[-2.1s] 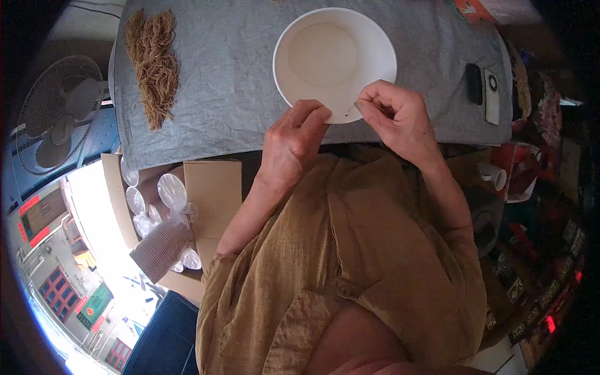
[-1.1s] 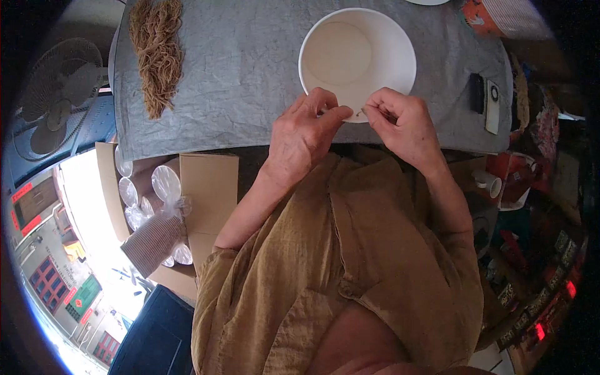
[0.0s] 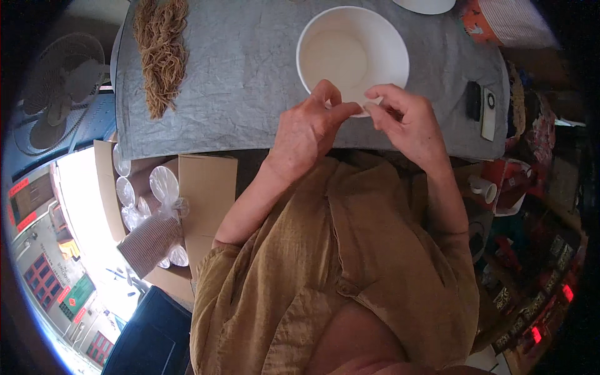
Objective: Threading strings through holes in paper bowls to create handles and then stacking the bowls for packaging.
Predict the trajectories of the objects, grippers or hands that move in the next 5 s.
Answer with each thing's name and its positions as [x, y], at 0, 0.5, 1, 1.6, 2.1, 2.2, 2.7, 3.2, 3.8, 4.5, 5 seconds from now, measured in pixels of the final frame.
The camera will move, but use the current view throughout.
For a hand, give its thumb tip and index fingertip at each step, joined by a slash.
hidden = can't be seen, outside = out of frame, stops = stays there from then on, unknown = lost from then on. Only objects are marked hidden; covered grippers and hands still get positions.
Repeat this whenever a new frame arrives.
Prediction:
white paper bowl with orange outside: [352, 60] [339, 41] [336, 43] [318, 31] [325, 32] stops
piece of jute string: [366, 106] [378, 88] [371, 86] [358, 101] [382, 88] [387, 86] [385, 91] [380, 87] [370, 89] [365, 82] [359, 80]
left hand: [336, 121]/[356, 112] [344, 90]/[355, 80] [341, 96]/[353, 84] [311, 80]/[326, 66] [375, 90]/[369, 103] [375, 85]/[370, 101] [377, 87]/[374, 103] [363, 88]/[366, 90] [356, 91]/[357, 83] [349, 83]/[349, 79] [350, 75]/[354, 73]
right hand: [371, 110]/[371, 103] [366, 101]/[368, 92] [358, 93]/[359, 97] [374, 131]/[376, 132] [404, 93]/[395, 95] [415, 82]/[400, 80] [397, 98]/[395, 89] [395, 83]/[392, 80] [378, 80]/[369, 79] [384, 74]/[372, 72] [361, 94]/[368, 82]

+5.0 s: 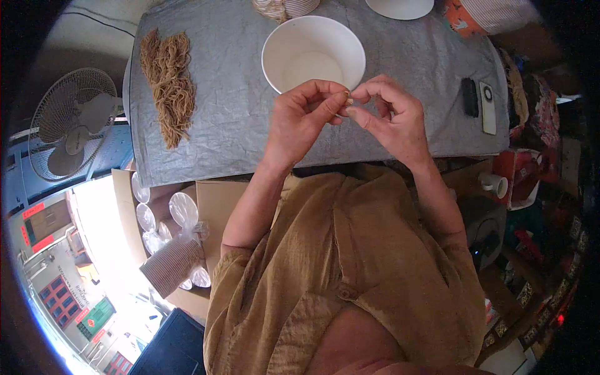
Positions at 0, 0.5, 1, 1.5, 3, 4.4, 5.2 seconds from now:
piece of jute string: [350, 97] [351, 97] [358, 100] [358, 105] [353, 110] [357, 114] [358, 110]
left hand: [340, 95]/[345, 92] [343, 99]/[347, 96] [352, 106]/[353, 100] [350, 110]/[351, 105] [346, 113]/[345, 108] [346, 115]/[344, 109] [348, 113]/[349, 106]
right hand: [353, 111]/[358, 98] [359, 103]/[361, 100] [364, 98]/[361, 102] [364, 94]/[354, 97] [360, 107]/[355, 109] [366, 108]/[364, 110] [367, 102]/[365, 108]

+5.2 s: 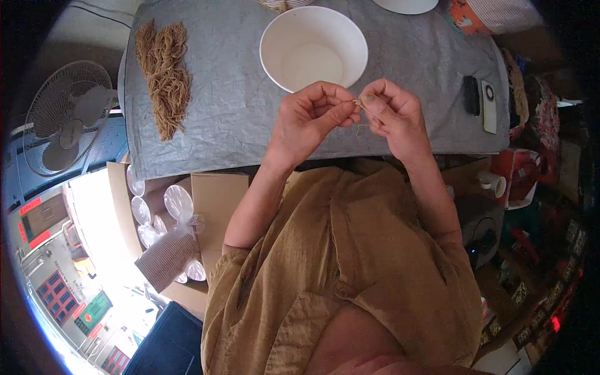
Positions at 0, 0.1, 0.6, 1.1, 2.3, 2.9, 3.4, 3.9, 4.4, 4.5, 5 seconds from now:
white paper bowl with orange outside: [314, 51] [314, 51] [314, 51] [315, 55] [285, 45] [285, 45] [285, 45] [287, 45] [301, 59] [305, 69] [318, 87]
piece of jute string: [359, 103] [362, 104] [367, 98] [388, 110] [405, 68] [366, 120] [353, 116] [362, 6] [322, 34] [319, 36] [335, 64]
left hand: [348, 106]/[350, 98] [348, 105]/[350, 96] [362, 106]/[362, 97] [344, 106]/[346, 99] [371, 120]/[372, 113] [356, 123]/[355, 119] [338, 121]/[335, 117] [289, 98]/[287, 86] [291, 112]/[293, 103] [298, 123]/[300, 116] [306, 142]/[309, 136]
right hand: [368, 96]/[366, 101] [371, 93]/[368, 99] [376, 99]/[376, 102] [424, 119]/[423, 123] [434, 77]/[428, 66] [385, 103]/[371, 93] [367, 109]/[363, 114] outside [325, 66]/[328, 68] [330, 78]/[334, 79] [340, 115]/[345, 113]

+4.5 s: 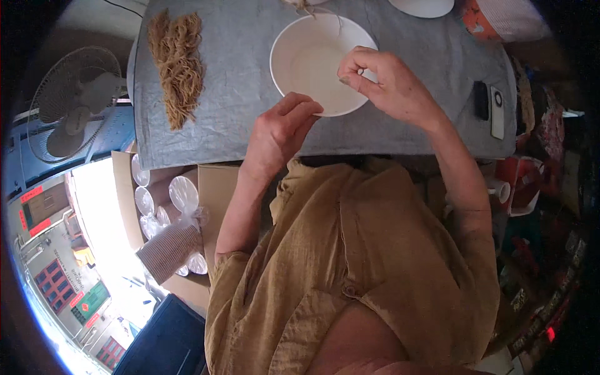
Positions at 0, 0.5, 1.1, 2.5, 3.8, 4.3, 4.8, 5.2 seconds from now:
white paper bowl with orange outside: [324, 65] [336, 83] [338, 82] [336, 78] [342, 61] [322, 52] stops
piece of jute string: [340, 33] [354, 62] [353, 61] [352, 56] [327, 54] [348, 84] [335, 80] [333, 81]
left hand: [314, 118]/[317, 110] [321, 137]/[325, 131] [324, 135]/[327, 129] [324, 135]/[339, 126] [353, 93]/[358, 84] [326, 92]/[331, 83] [356, 118]/[364, 104] [356, 123]/[360, 116]
right hand: [349, 75]/[353, 76] [356, 112]/[362, 110] [353, 113]/[359, 109] [350, 112]/[353, 109] [367, 82]/[374, 74] [386, 95]/[380, 97] [390, 116]/[378, 120] [391, 110]/[377, 107]

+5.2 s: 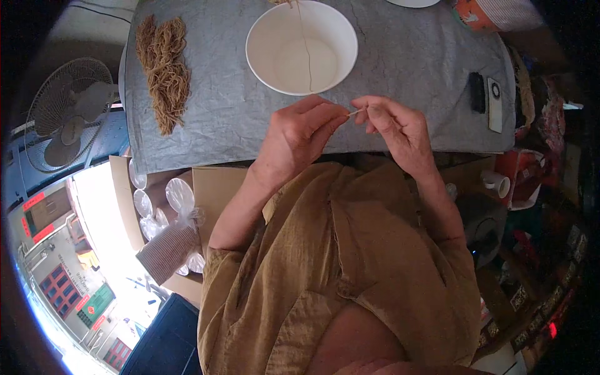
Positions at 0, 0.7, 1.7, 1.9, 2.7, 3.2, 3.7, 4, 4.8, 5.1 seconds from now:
white paper bowl with orange outside: [302, 49] [302, 49] [311, 59] stops
piece of jute string: [311, 80] [318, 90] [338, 74] [342, 75] [350, 94] [354, 58] [359, 54] [351, 52] [347, 49] [345, 53]
left hand: [338, 122]/[342, 115] [315, 93]/[307, 93] [322, 97]/[327, 83] [327, 89]/[327, 74] [339, 86]/[353, 97] [340, 89]/[350, 107] [334, 96]/[342, 105] [328, 98]/[335, 99] [318, 89]/[323, 98] [320, 92]/[326, 96]
right hand: [374, 107]/[360, 104] [362, 130]/[365, 126] [359, 87]/[359, 82] [350, 101]/[350, 95] [364, 87]/[363, 85] [363, 85]/[364, 87] [358, 90]/[356, 87] [351, 81]/[351, 79] [346, 88]/[342, 80] [348, 85]/[348, 85]

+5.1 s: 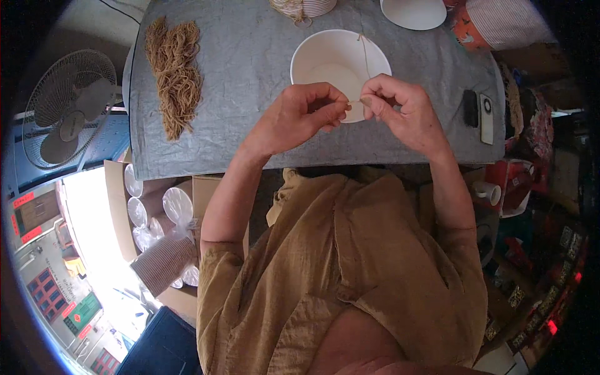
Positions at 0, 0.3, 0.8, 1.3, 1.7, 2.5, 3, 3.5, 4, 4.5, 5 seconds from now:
piece of jute string: [367, 71] [362, 98] [358, 108] [359, 99] [360, 92] [353, 93] [352, 91] [360, 82] [362, 87] [360, 95] [360, 97]
left hand: [343, 106]/[346, 110] [350, 116]/[354, 111] [352, 120]/[353, 115] [347, 117]/[351, 116] [342, 104]/[346, 109] [343, 103]/[344, 95] [339, 99]/[337, 95] [344, 94]/[344, 92] [349, 97]/[350, 95] [352, 101]/[351, 96] [350, 104]/[349, 100]
right hand: [368, 100]/[366, 100] [372, 97]/[368, 101] [366, 96]/[360, 105] [371, 89]/[366, 95] [367, 86]/[363, 91] [358, 88]/[353, 90] [363, 83]/[354, 85] [355, 108]/[361, 95] [364, 102]/[365, 96] [364, 98]/[364, 97] [369, 92]/[365, 97]

